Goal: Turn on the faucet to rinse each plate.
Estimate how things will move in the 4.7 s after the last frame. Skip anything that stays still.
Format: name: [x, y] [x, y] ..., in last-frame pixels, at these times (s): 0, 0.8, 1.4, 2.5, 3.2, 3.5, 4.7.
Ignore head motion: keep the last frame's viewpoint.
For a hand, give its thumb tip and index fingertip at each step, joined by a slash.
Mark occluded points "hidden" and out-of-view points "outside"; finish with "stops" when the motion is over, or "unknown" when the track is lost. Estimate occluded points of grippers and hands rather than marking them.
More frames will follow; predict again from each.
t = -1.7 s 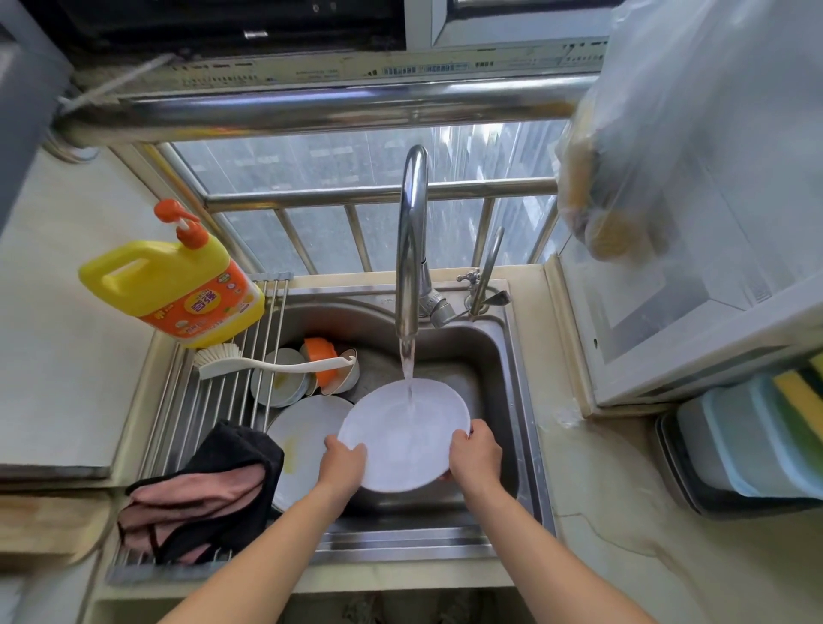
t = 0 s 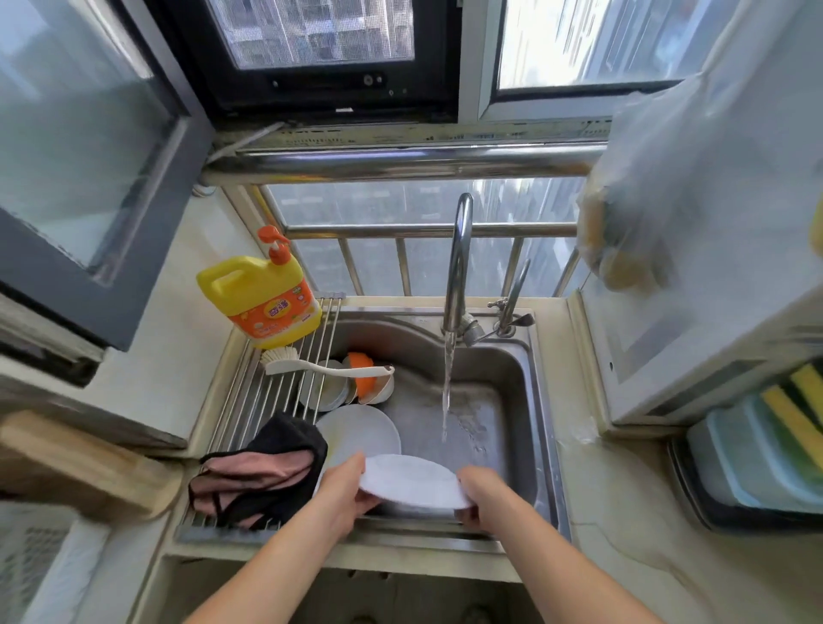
large white plate: [411, 482] [272, 453] [264, 449] stops
white plate: [356, 440] [356, 440] [356, 440] [364, 454] [443, 439] [457, 429] [449, 427]
left hand: [366, 469]/[371, 468] [242, 446]/[214, 448] [251, 463]/[228, 430] [376, 477]/[374, 474] [411, 455]/[410, 441] [418, 440]/[422, 421] [408, 421]/[397, 418]
right hand: [462, 489]/[458, 491] [317, 464]/[323, 468] [308, 460]/[325, 466] [403, 465]/[402, 463] [486, 459]/[482, 463] [469, 423]/[480, 402] [428, 423]/[420, 426]

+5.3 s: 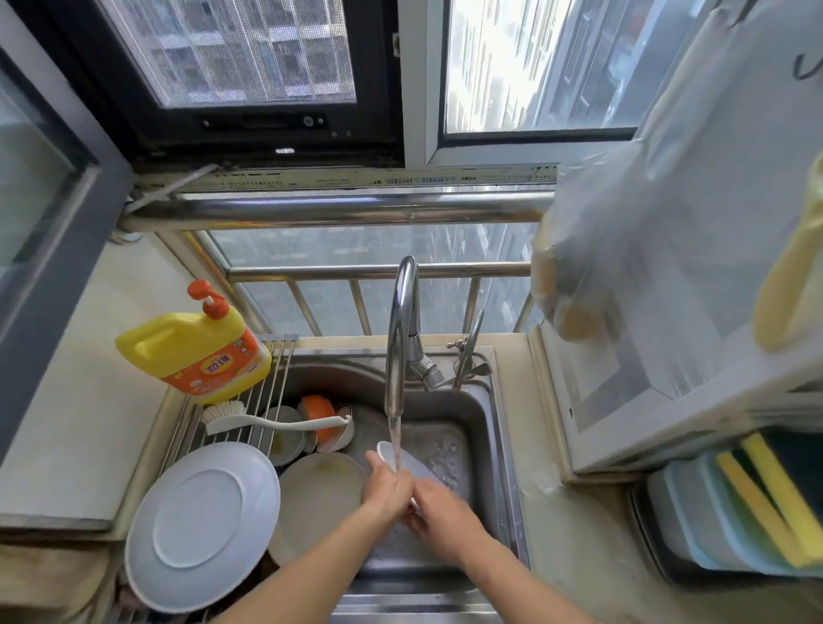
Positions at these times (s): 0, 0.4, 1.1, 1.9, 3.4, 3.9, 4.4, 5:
white plate: [411, 473] [404, 477] [402, 481] [402, 494] [408, 528] [330, 549] [207, 527] [201, 522]
left hand: [398, 476]/[386, 467] [355, 456]/[352, 453] [411, 451]/[425, 473] [366, 464]/[384, 474] [366, 520]/[371, 532] [265, 538]/[247, 540] [189, 556]/[134, 527] [309, 547]/[323, 534]
right hand: [402, 509]/[397, 494] [419, 483]/[420, 478] [419, 454]/[419, 451] [394, 454]/[393, 426] [446, 519]/[445, 529] [383, 536]/[404, 548] [244, 552]/[273, 528] [339, 535]/[342, 539]

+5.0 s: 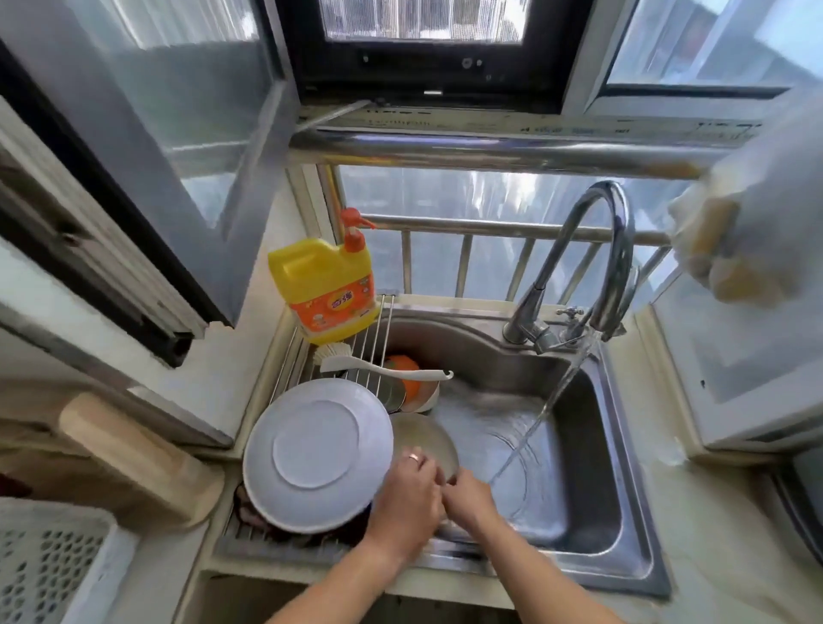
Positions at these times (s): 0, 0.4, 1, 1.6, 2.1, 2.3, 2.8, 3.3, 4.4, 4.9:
beige plate: [419, 450] [410, 463] [486, 465] [507, 462] [514, 472] [518, 467] [498, 425] [513, 458] [489, 466] [478, 460]
blue plate: hidden hidden [487, 510] [508, 514] [557, 456] [509, 480] stops
left hand: [429, 487]/[441, 477] [433, 488]/[432, 489] [441, 485]/[439, 483] [458, 476]/[461, 459] [471, 468]/[475, 452] [486, 460]/[489, 440] [456, 448]/[452, 418] [472, 447]/[479, 430] [459, 455]/[421, 474] [480, 430]/[449, 422]
right hand: [444, 485]/[444, 491] [454, 480]/[460, 480] [547, 474]/[541, 487] [563, 488]/[579, 468] [551, 486]/[557, 470] [532, 456]/[531, 444] [498, 466]/[479, 467] [484, 455]/[463, 448] [542, 457]/[527, 455] [519, 510]/[516, 516]

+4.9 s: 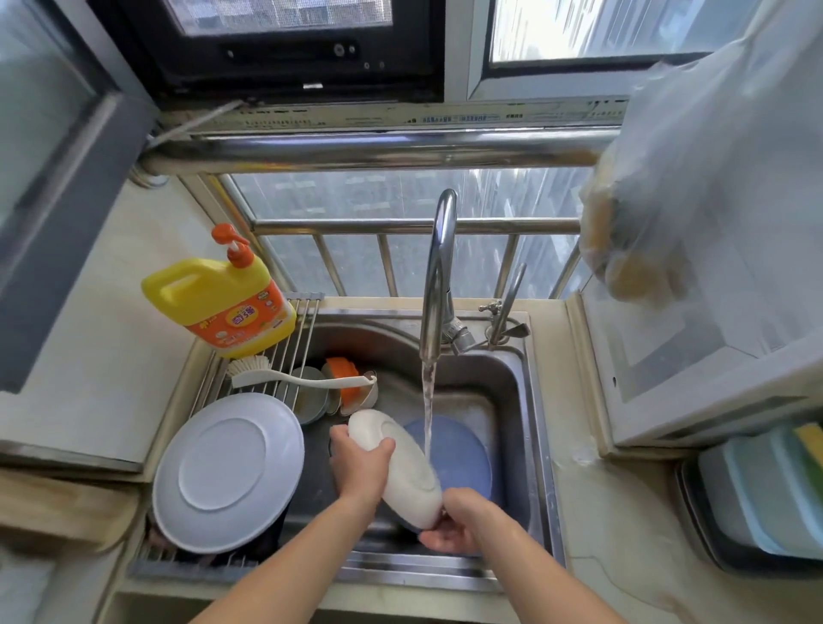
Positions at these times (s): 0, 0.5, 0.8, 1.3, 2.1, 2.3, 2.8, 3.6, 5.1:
beige plate: [395, 467] [367, 474] [309, 475] [228, 469] stops
blue plate: [444, 463] [444, 463] [444, 463] [444, 463] [432, 474] [432, 474] [429, 484] [438, 440] [451, 455]
left hand: [390, 440]/[360, 433] [354, 459]/[321, 446] [265, 495]/[233, 476] [194, 516]/[156, 500] [400, 503]/[401, 501] [393, 499]/[396, 497] [378, 465]/[392, 477] [397, 465]/[401, 438] [409, 452]/[422, 443]
right hand: [432, 516]/[427, 522] [410, 491]/[407, 520] [361, 493]/[369, 518] [269, 485]/[288, 486] [457, 481]/[461, 478] [459, 474]/[462, 473] [463, 486]/[459, 498] [432, 476]/[428, 486] [406, 429]/[396, 407]

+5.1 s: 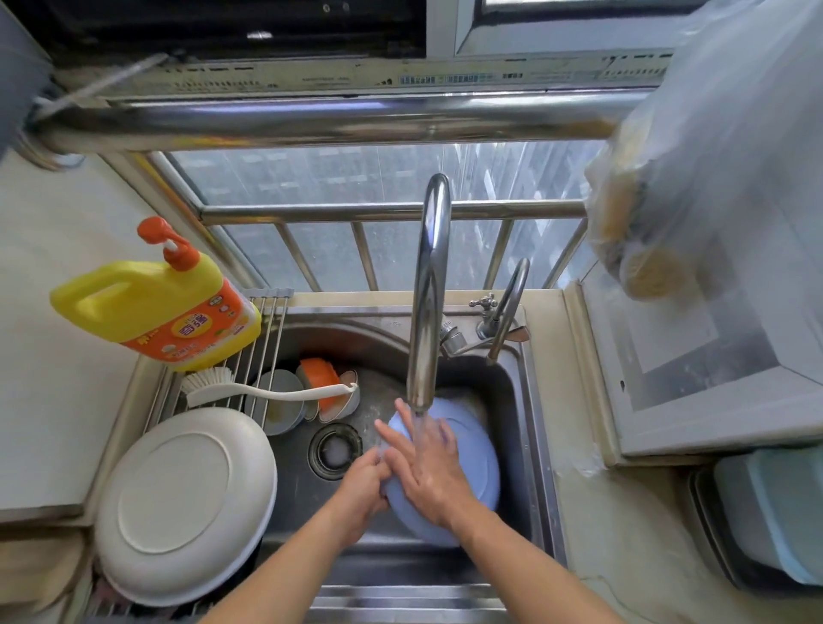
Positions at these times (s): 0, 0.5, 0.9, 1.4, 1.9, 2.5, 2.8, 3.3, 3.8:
blue plate: [444, 471] [418, 502] [413, 514] [418, 479] [387, 464] [426, 465] [417, 494] [404, 532] [339, 526]
left hand: [397, 467]/[410, 456] [357, 460]/[371, 474] [363, 492]/[369, 495] [386, 495]/[385, 497] [379, 465]/[343, 441] [393, 470]/[386, 463] [385, 481]/[376, 490] [341, 515]/[340, 530] [246, 545]/[233, 531]
right hand: [392, 446]/[381, 419] [448, 452]/[458, 465] [463, 489]/[455, 502] [467, 434]/[464, 424] [426, 469]/[427, 474] [476, 445]/[482, 447] [471, 468]/[482, 478] [459, 538]/[456, 553] [399, 531]/[412, 529]

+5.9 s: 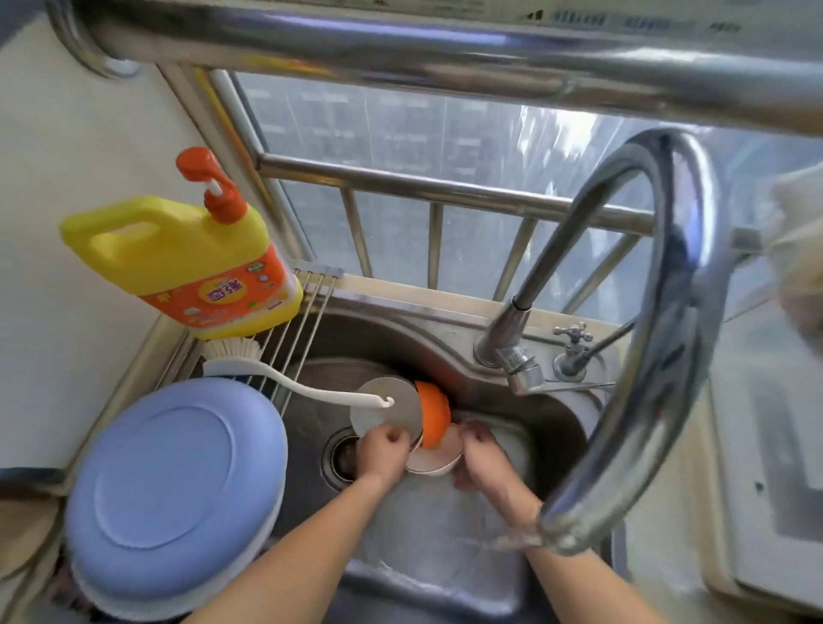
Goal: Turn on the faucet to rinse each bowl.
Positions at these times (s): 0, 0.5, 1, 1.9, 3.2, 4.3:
small bluish-white bowl: [385, 410] [390, 414] [410, 443] [460, 540] [452, 528] [450, 520]
small white bowl: [414, 425] [423, 433] [442, 456] [417, 465] stops
small orange bowl: [433, 412] [446, 428] [456, 421] [459, 436] stops
left hand: [404, 435]/[400, 452] [397, 443]/[370, 439] [385, 452]/[375, 447] [431, 477]/[445, 493] [447, 507]/[446, 473] [420, 475]/[445, 501]
right hand: [450, 428]/[453, 434] [437, 436]/[451, 408] [463, 440]/[467, 418] [432, 542]/[409, 510] [452, 481]/[439, 518] [471, 470]/[451, 485]

